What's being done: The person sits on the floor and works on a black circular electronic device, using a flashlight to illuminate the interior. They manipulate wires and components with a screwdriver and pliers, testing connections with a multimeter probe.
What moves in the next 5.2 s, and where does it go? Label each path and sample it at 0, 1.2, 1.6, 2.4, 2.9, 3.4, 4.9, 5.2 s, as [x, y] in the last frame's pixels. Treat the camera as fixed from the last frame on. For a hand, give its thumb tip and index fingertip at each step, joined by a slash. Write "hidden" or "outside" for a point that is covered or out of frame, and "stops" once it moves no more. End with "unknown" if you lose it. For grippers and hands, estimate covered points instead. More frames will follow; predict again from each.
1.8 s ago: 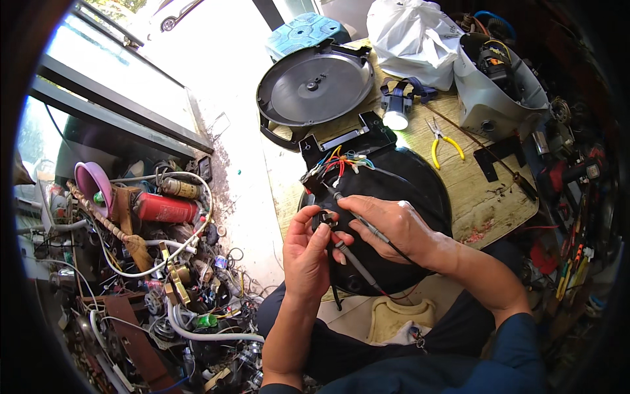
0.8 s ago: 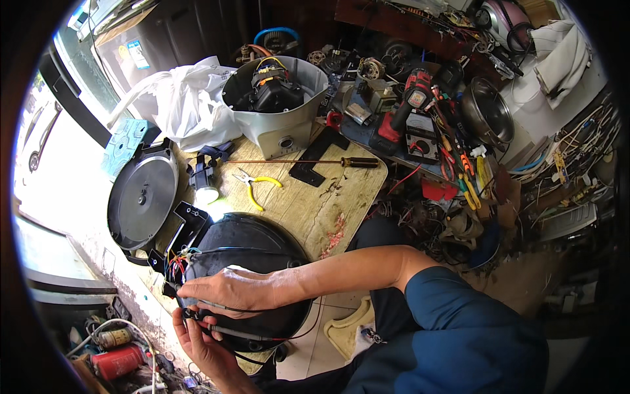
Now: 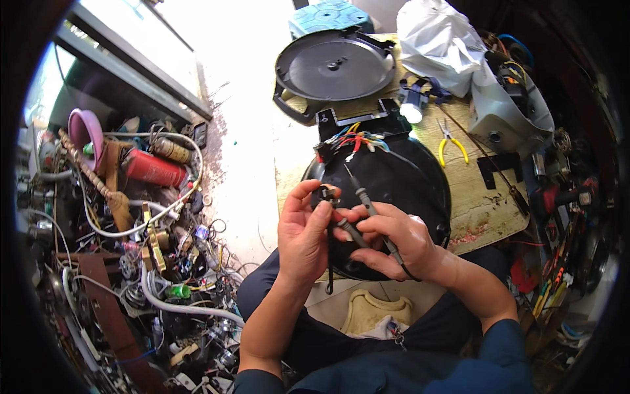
black power plug with cord: [324, 196] [273, 165] [314, 255] [404, 339] [460, 315] [463, 300] [448, 273] [446, 274]
multimeter probe with red lead: [351, 231] [362, 220] [371, 259] [437, 345] [478, 320] [478, 301] [493, 279] [496, 280]
multimeter probe with black lead: [373, 214] [384, 212] [394, 245] [427, 333] [477, 309] [485, 292] [500, 267] [504, 267]
left hand: [320, 202]/[316, 178] [263, 165]/[270, 157] [301, 259]/[315, 238] [392, 347]/[412, 317] [448, 323]/[462, 295] [458, 305]/[468, 277] [449, 285]/[443, 259] [446, 285]/[440, 260]
right hand: [360, 249]/[364, 224] [375, 241]/[377, 227] [387, 280]/[388, 269] [431, 351]/[422, 339] [463, 347]/[442, 327] [494, 289]/[477, 276] [498, 266]/[486, 266] [503, 265]/[493, 264]

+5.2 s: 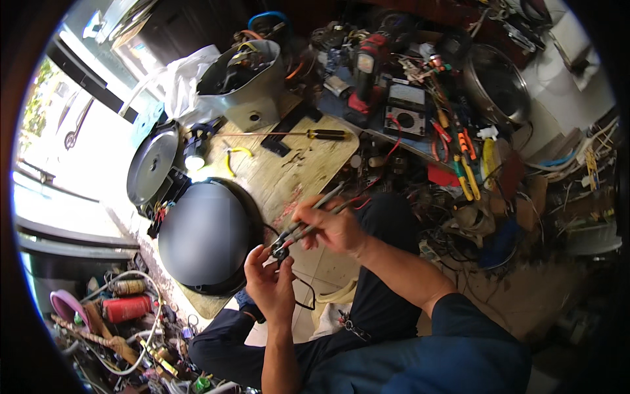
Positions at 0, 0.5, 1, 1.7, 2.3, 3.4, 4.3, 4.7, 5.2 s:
black power plug with cord: [279, 252] [297, 253] [293, 261] [314, 281] hidden hidden hidden [311, 275] [311, 275]
multimeter probe with red lead: [313, 227] [314, 230] [313, 230] [308, 232] [202, 303] [214, 313] [225, 338] [208, 249] [181, 221]
multimeter probe with black lead: [311, 211] [309, 216] [307, 214] [299, 220] [216, 314] [188, 308] [187, 301] stops
left hand: [288, 260]/[261, 246] [299, 264]/[270, 243] [301, 268]/[271, 245] [308, 293]/[301, 276] [241, 330]/[231, 318] [185, 298]/[185, 296] [188, 291]/[192, 293] stops
right hand: [302, 211]/[295, 218] [303, 209]/[300, 222] [299, 212]/[299, 227] [298, 206]/[292, 219] [219, 320]/[204, 311] [222, 315]/[207, 315] [224, 332]/[213, 332] [208, 248]/[200, 243] [171, 223]/[171, 221]

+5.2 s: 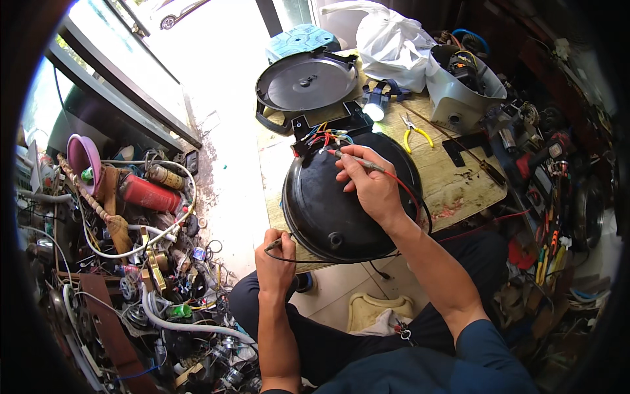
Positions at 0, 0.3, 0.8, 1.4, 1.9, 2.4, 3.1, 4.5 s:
multimeter probe with red lead: [358, 162] [360, 169] [338, 159] [361, 160] [346, 160] [333, 162] [344, 163] [345, 164]
multimeter probe with black lead: [275, 244] [267, 244] [262, 239] [270, 241] [272, 244] [259, 242] [269, 243] [272, 244]
right hand: [346, 156]/[340, 153] [340, 162]/[338, 160] [330, 157]/[333, 158] [348, 156]/[341, 152] [334, 157]/[327, 151] [321, 162]/[319, 156] [333, 161]/[327, 155] [335, 161]/[329, 156]

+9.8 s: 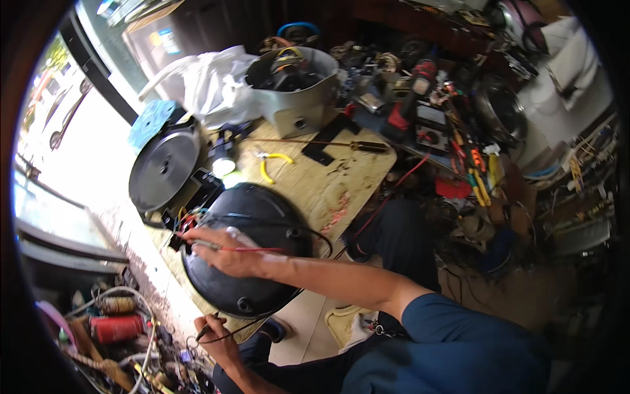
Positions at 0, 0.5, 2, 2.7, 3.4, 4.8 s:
multimeter probe with red lead: [202, 243] [211, 243] [207, 223] [208, 231] [180, 235] [217, 234]
multimeter probe with black lead: [205, 330] [205, 329] [231, 307] [230, 309] [228, 310] [221, 318]
left hand: [207, 315]/[215, 322] [209, 315]/[215, 319] [224, 303]/[223, 312] [223, 304]/[222, 313] [222, 305]/[222, 313] [218, 309]/[221, 316]
right hand: [195, 248]/[184, 234] [200, 250]/[188, 235] [215, 229]/[206, 216] [212, 237]/[200, 223] [181, 245]/[168, 235] [209, 237]/[201, 229]

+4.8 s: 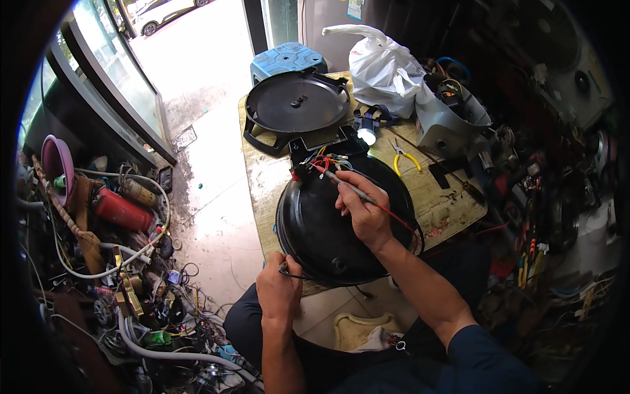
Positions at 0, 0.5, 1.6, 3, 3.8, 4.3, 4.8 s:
multimeter probe with black lead: [283, 267] [272, 264] [274, 265] [263, 264] [276, 268] [279, 271] [287, 275]
right hand: [343, 187]/[336, 175] [332, 188]/[334, 174] [336, 186]/[333, 174] [331, 192]/[331, 185] [340, 188]/[333, 182] stops

